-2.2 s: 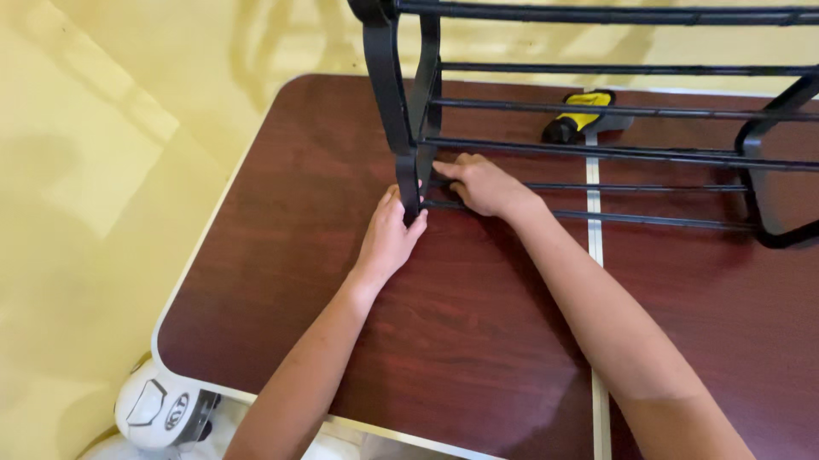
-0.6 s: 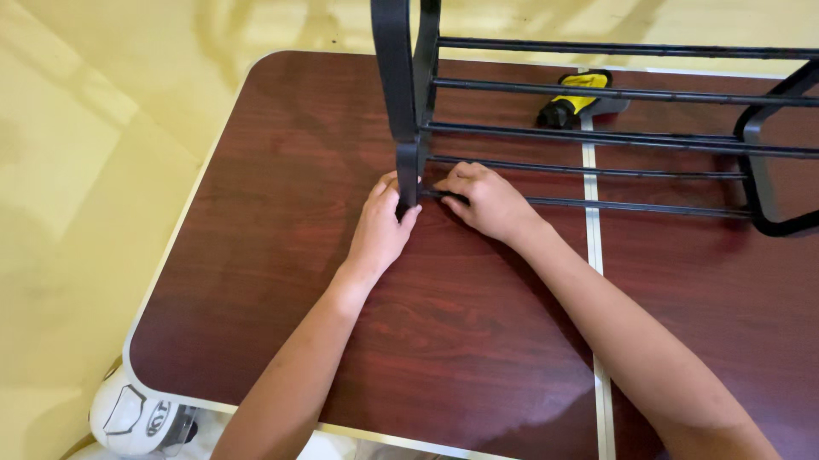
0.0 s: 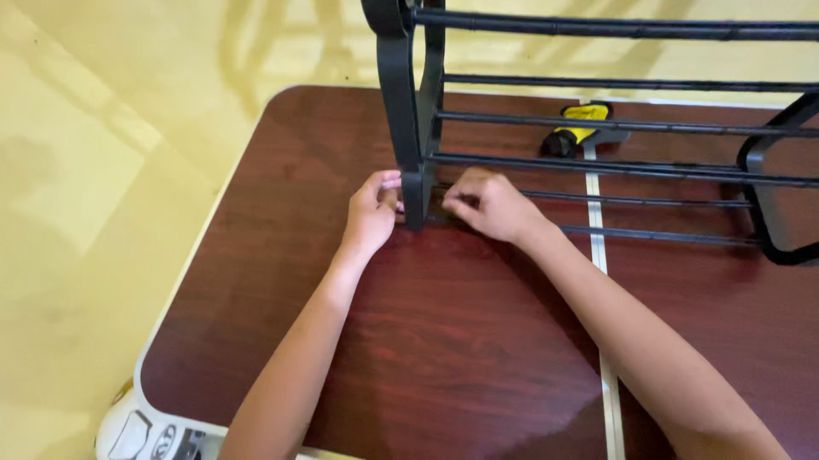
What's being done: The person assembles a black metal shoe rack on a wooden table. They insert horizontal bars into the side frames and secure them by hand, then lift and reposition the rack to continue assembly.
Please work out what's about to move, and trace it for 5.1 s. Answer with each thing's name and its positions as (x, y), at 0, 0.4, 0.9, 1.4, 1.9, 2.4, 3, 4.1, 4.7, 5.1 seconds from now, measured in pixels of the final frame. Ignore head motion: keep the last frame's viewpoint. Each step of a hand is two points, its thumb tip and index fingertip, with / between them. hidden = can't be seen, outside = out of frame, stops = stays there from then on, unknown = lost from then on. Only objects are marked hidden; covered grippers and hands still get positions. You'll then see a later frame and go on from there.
left hand: (395, 192)/(401, 177) (441, 156)/(440, 137) (438, 160)/(434, 152) (441, 160)/(439, 148) (439, 160)/(435, 147) (440, 167)/(436, 145) (437, 165)/(431, 149) (441, 162)/(439, 142) stops
right hand: (451, 206)/(450, 197) (454, 144)/(453, 130) (451, 147)/(444, 137) (450, 148)/(447, 138) (455, 202)/(453, 187) (462, 192)/(450, 179) (460, 183)/(456, 175) (459, 212)/(451, 185) stops

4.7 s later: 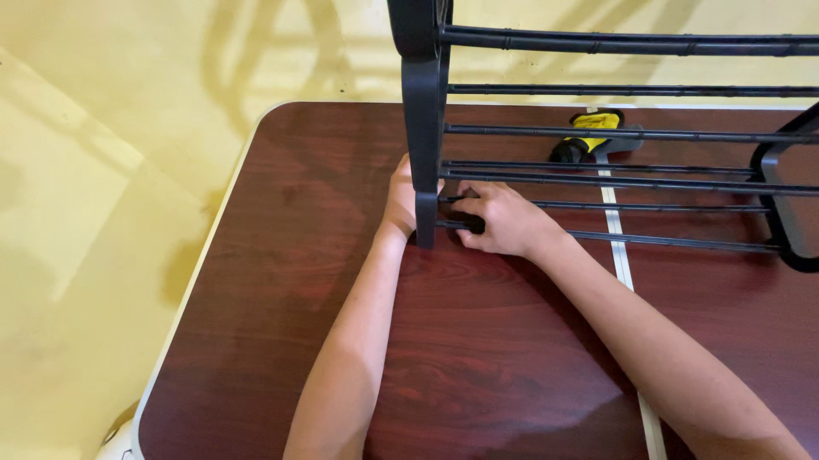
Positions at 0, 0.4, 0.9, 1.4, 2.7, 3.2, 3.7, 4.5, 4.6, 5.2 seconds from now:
left hand: (440, 181)/(434, 160) (439, 178)/(435, 161) (438, 182)/(432, 162) (440, 180)/(431, 160) (426, 183)/(424, 172) (433, 255)/(412, 228) (434, 249)/(414, 229) (437, 252)/(421, 223) stops
right hand: (461, 234)/(452, 208) (460, 234)/(453, 204) (458, 236)/(454, 222) (459, 243)/(451, 228) (458, 247)/(450, 229) (457, 214)/(451, 201) (452, 219)/(440, 205) (456, 220)/(442, 202) (455, 222)/(443, 203) (458, 221)/(441, 196)

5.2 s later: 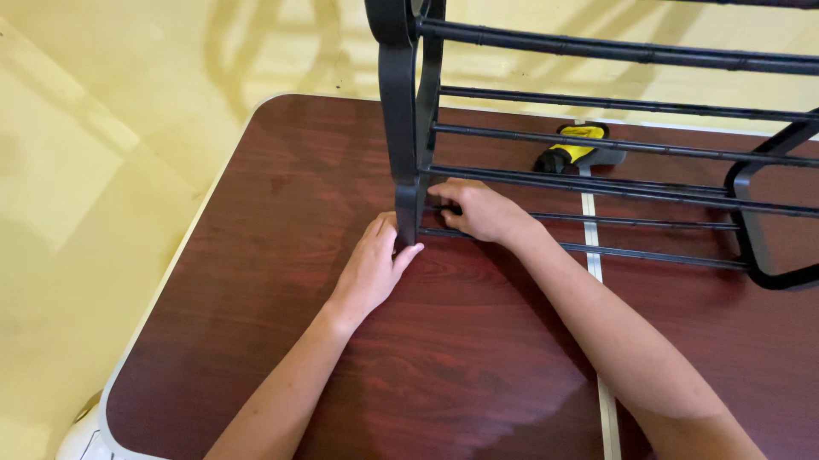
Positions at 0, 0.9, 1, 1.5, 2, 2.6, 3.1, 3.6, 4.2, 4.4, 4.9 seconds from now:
left hand: (420, 244)/(410, 217) (419, 248)/(409, 221) (420, 248)/(409, 223) (422, 248)/(410, 222) (426, 252)/(411, 216) (393, 211)/(403, 198) (430, 185)/(418, 177) (431, 182)/(422, 177) (432, 182)/(426, 179) (428, 185)/(421, 184) (424, 185)/(424, 180)
right hand: (444, 217)/(430, 191) (439, 228)/(440, 212) (437, 242)/(434, 222) (436, 242)/(431, 226) (455, 210)/(455, 192) (465, 173)/(456, 164) (443, 166)/(437, 156) (443, 166)/(439, 157) (443, 165)/(447, 160) (449, 174)/(450, 156) (464, 206)/(456, 193)

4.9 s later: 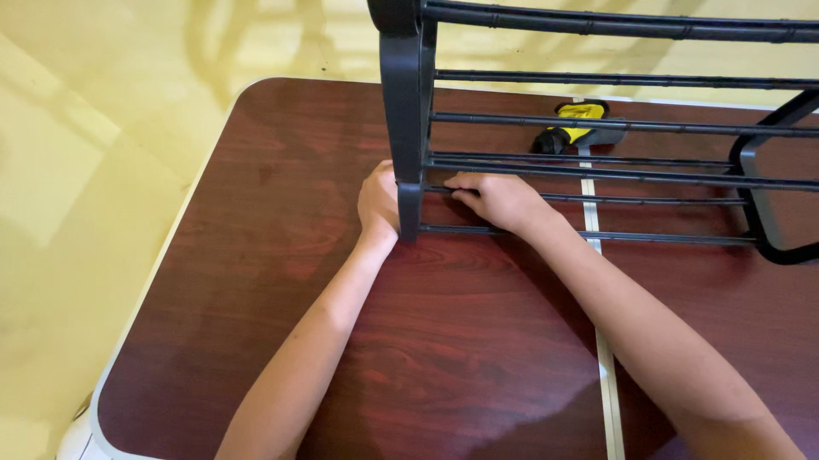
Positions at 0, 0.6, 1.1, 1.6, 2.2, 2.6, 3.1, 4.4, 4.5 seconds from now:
right hand: (457, 197)/(449, 184) (447, 233)/(445, 206) (443, 236)/(438, 221) (443, 235)/(441, 213) (463, 192)/(463, 182) (456, 161)/(443, 140) (454, 162)/(432, 148) (464, 198)/(461, 187) (463, 196)/(460, 187)

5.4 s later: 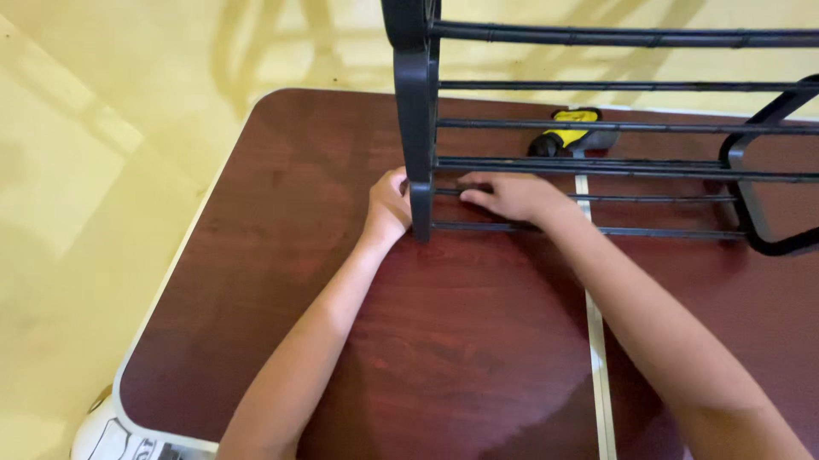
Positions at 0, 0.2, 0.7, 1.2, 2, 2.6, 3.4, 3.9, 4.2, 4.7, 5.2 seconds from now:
left hand: (417, 181)/(420, 175) (394, 206)/(411, 189) (435, 246)/(428, 205) (434, 243)/(428, 203) (440, 235)/(431, 227) (425, 240)/(424, 224) (438, 179)/(433, 173) (440, 182)/(441, 171) (438, 182)/(438, 167) (428, 192)/(428, 193) (422, 192)/(428, 190)
right hand: (464, 197)/(462, 183) (472, 196)/(471, 188) (472, 200)/(471, 191) (473, 200)/(473, 188) (465, 229)/(463, 217) (466, 236)/(463, 222) (463, 167)/(462, 163) (461, 169)/(462, 165) (463, 173)/(461, 153) (485, 198)/(481, 185) (483, 200)/(480, 188)

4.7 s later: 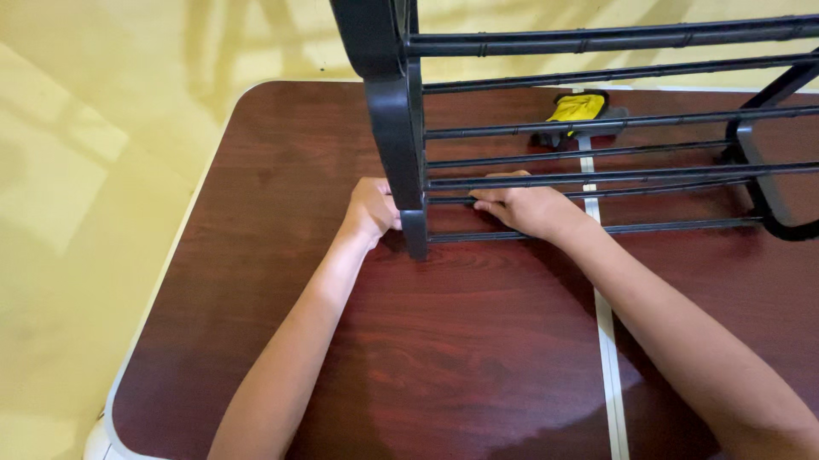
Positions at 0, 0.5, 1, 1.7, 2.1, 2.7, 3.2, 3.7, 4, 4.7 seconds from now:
left hand: (416, 201)/(416, 203) (410, 201)/(417, 199) (415, 198)/(418, 194) (419, 262)/(418, 248) (419, 264)/(418, 250) (416, 267)/(405, 239) (428, 265)/(420, 243) (422, 257)/(415, 245) stops
right hand: (479, 207)/(475, 191) (477, 209)/(473, 195) (471, 210)/(469, 193) (492, 249)/(489, 234) (490, 249)/(488, 235) (484, 255)/(475, 234) (462, 212)/(456, 200) (453, 213)/(454, 202) (426, 216)/(418, 201) (432, 213)/(428, 199)

